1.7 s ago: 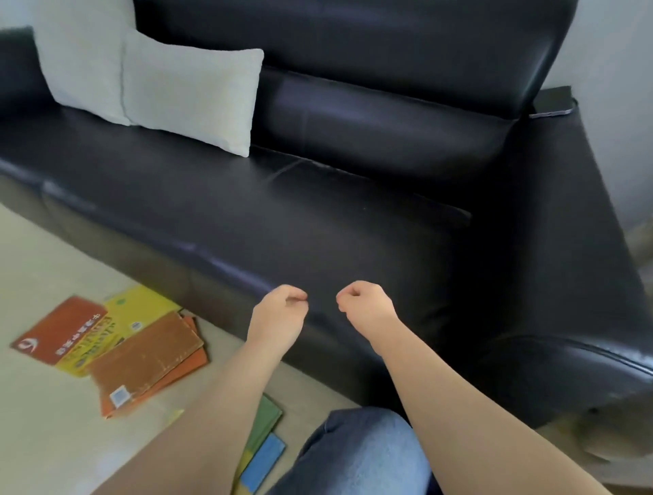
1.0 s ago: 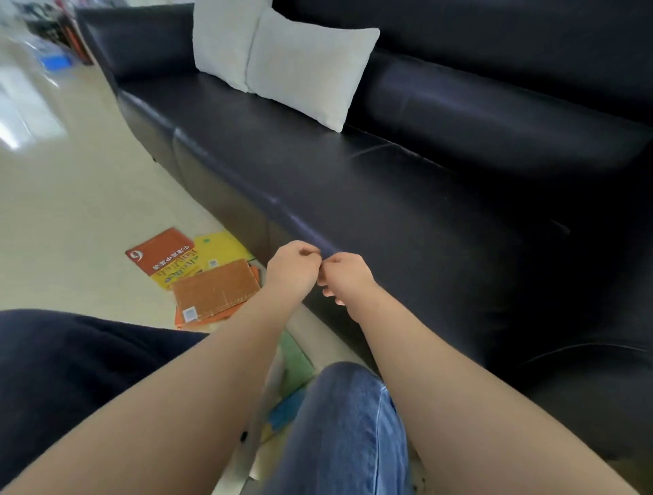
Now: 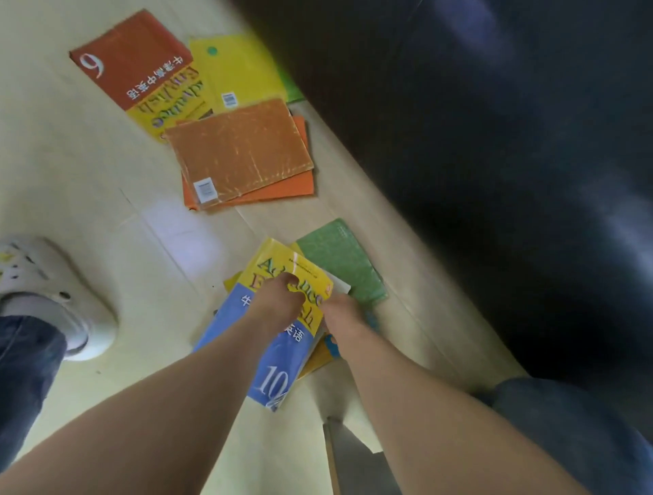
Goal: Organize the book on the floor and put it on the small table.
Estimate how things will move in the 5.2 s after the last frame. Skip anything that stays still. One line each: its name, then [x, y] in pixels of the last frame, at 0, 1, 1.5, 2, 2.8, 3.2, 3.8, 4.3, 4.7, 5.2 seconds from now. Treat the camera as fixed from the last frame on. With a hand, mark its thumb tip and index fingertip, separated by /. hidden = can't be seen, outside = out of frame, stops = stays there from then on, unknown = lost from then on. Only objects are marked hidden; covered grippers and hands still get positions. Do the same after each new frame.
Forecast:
stack of textbooks with blue and yellow English 10 cover: [270, 327] [300, 300] [304, 311] [307, 298] [296, 255] stops
yellow and green textbook: [243, 71] [243, 71] [243, 71] [243, 71] [243, 71] [243, 71] [243, 71] [243, 71] [248, 80] [216, 71]
left hand: [297, 292]/[296, 277] [290, 265]/[277, 239] [281, 299]/[263, 279] [284, 277]/[262, 271] [257, 157]/[249, 147] [227, 125]/[223, 117] [214, 98]/[211, 94] [233, 121]/[217, 119] [235, 109]/[230, 121] [165, 92]/[157, 99]
right hand: [321, 302]/[324, 309] [336, 312]/[341, 317] [323, 299]/[331, 320] [333, 290]/[335, 301] [326, 179]/[333, 189] [288, 138]/[297, 149] [261, 96]/[265, 97] [270, 120]/[288, 110] [276, 133]/[289, 133] [270, 133]/[278, 129]

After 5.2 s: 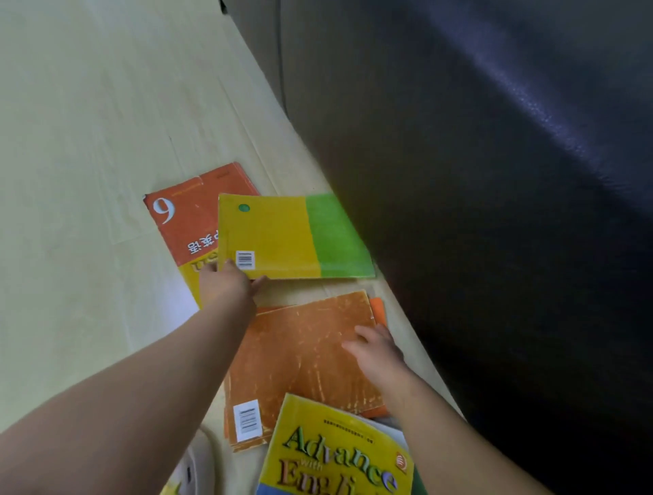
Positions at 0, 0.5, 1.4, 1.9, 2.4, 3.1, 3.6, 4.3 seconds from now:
stack of textbooks with blue and yellow English 10 cover: [337, 459] [337, 459] [337, 459] [337, 459] [337, 459] outside outside outside
yellow and green textbook: [294, 237] [246, 238] [260, 247] [343, 383] outside outside outside outside
red and yellow English 9 textbook: [194, 227] [194, 227] [206, 210] [318, 301] [367, 429] [396, 471] [396, 475] outside
left hand: [230, 262]/[218, 261] [223, 288]/[202, 301] [247, 276]/[234, 275] [278, 434]/[283, 401] outside outside/[313, 492] outside outside
right hand: [345, 334]/[353, 318] [340, 340]/[350, 321] [373, 325]/[372, 316] [371, 419]/[371, 425] outside outside outside outside

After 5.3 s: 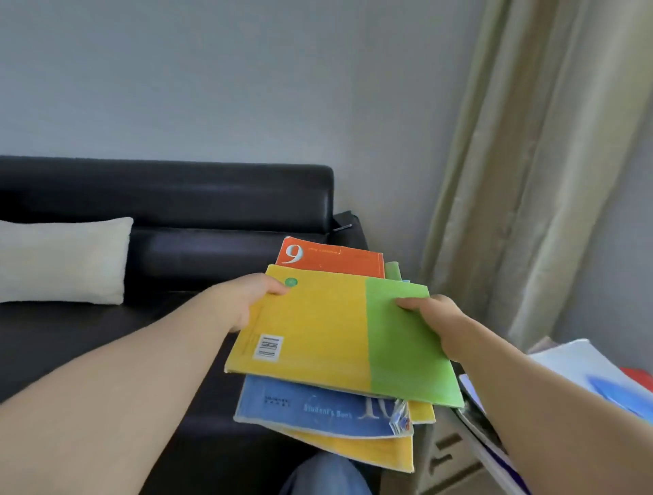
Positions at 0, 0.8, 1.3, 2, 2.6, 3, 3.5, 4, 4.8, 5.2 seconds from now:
stack of textbooks with blue and yellow English 10 cover: [326, 410] [573, 483] [585, 492] stops
yellow and green textbook: [345, 335] [610, 427] [633, 472] stops
red and yellow English 9 textbook: [332, 260] [612, 368] [597, 354] stops
pair of worn brown and orange books: outside outside outside outside outside outside outside outside [39, 437] [254, 326]
left hand: [291, 294]/[290, 300] [564, 418]/[560, 386] [476, 332]/[480, 327] [174, 343]/[186, 332] outside outside outside outside outside [175, 328]/[174, 346]
right hand: [393, 304]/[406, 309] [630, 425]/outside [557, 358]/[562, 351] [224, 338]/[216, 340] outside outside outside outside [109, 394]/[122, 395] [308, 313]/[312, 320]

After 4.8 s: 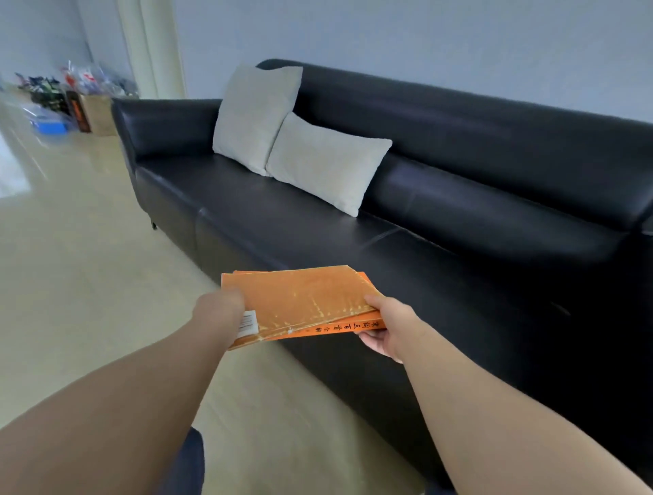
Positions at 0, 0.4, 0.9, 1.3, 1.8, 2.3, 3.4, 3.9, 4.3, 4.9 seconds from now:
pair of worn brown and orange books: [303, 302] [529, 315] outside hidden hidden hidden outside hidden hidden hidden
left hand: [229, 292]/[229, 305] [447, 273]/[430, 288] outside unknown
right hand: [361, 300]/[366, 306] [642, 345]/[644, 358] unknown

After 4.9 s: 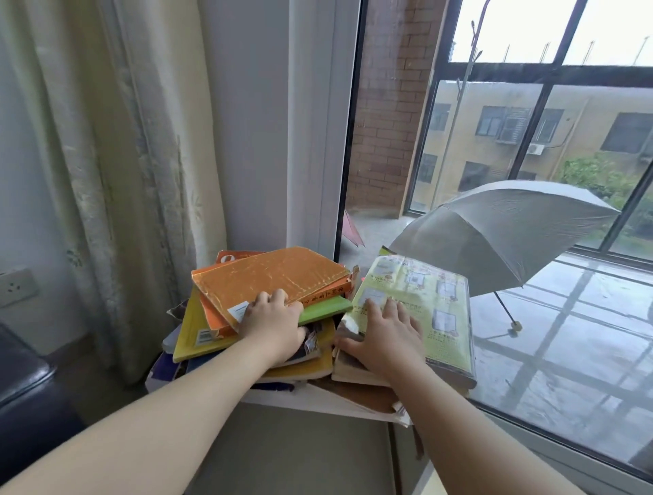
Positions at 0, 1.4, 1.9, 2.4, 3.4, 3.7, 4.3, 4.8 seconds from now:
magazine with illustrated front and green back: [413, 311] [416, 308] [443, 236] [301, 244] [277, 293] [275, 290] [225, 330] [225, 330]
thick beige book with red arrow: [357, 369] [357, 369] [357, 369] [357, 369] [415, 323] [398, 272] [275, 267] [272, 274]
left hand: [306, 320]/[298, 304] [304, 338]/[299, 303] [347, 287]/[333, 280] [278, 266]/[277, 268] [287, 301]/[293, 289] [285, 304]/[295, 295] [235, 282]/[227, 279] [249, 275]/[244, 281]
right hand: [333, 331]/[366, 291] [376, 323]/[366, 305] [457, 196]/[456, 217] [381, 276]/[356, 288] [370, 311]/[375, 299] [416, 231]/[420, 242] [239, 283]/[249, 293] [306, 296]/[313, 290]

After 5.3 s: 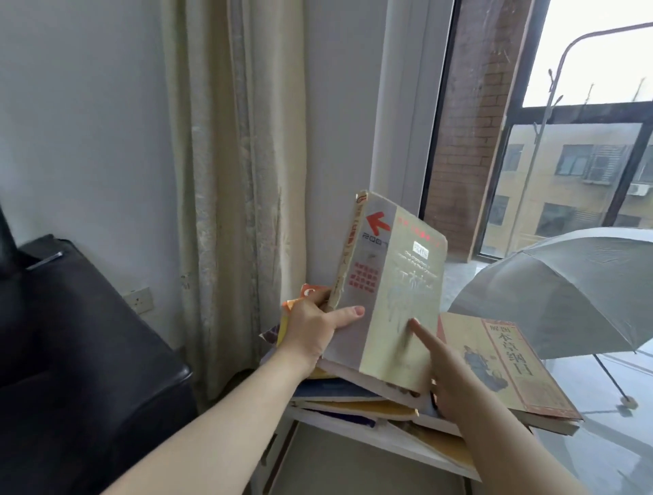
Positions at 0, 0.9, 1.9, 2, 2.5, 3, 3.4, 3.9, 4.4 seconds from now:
magazine with illustrated front and green back: [367, 380] [547, 226] [515, 373] [488, 410] [337, 462] [310, 450] [296, 442] [265, 438] [265, 440]
thick beige book with red arrow: [388, 291] [526, 314] outside outside outside outside [299, 480] [288, 468] [291, 451]
left hand: [361, 308]/[358, 295] [474, 293]/[445, 260] [400, 417]/[396, 355] [382, 454]/[377, 387] outside/[291, 486] outside/[276, 488] outside/[266, 476] [272, 492]/[261, 471] [282, 478]/[267, 469]
right hand: [402, 323]/[405, 335] [512, 304]/[528, 285] [473, 452]/[476, 389] [453, 489]/[459, 416] outside outside/[345, 492] outside/[330, 469] [303, 459]/[318, 466] [321, 452]/[322, 455]

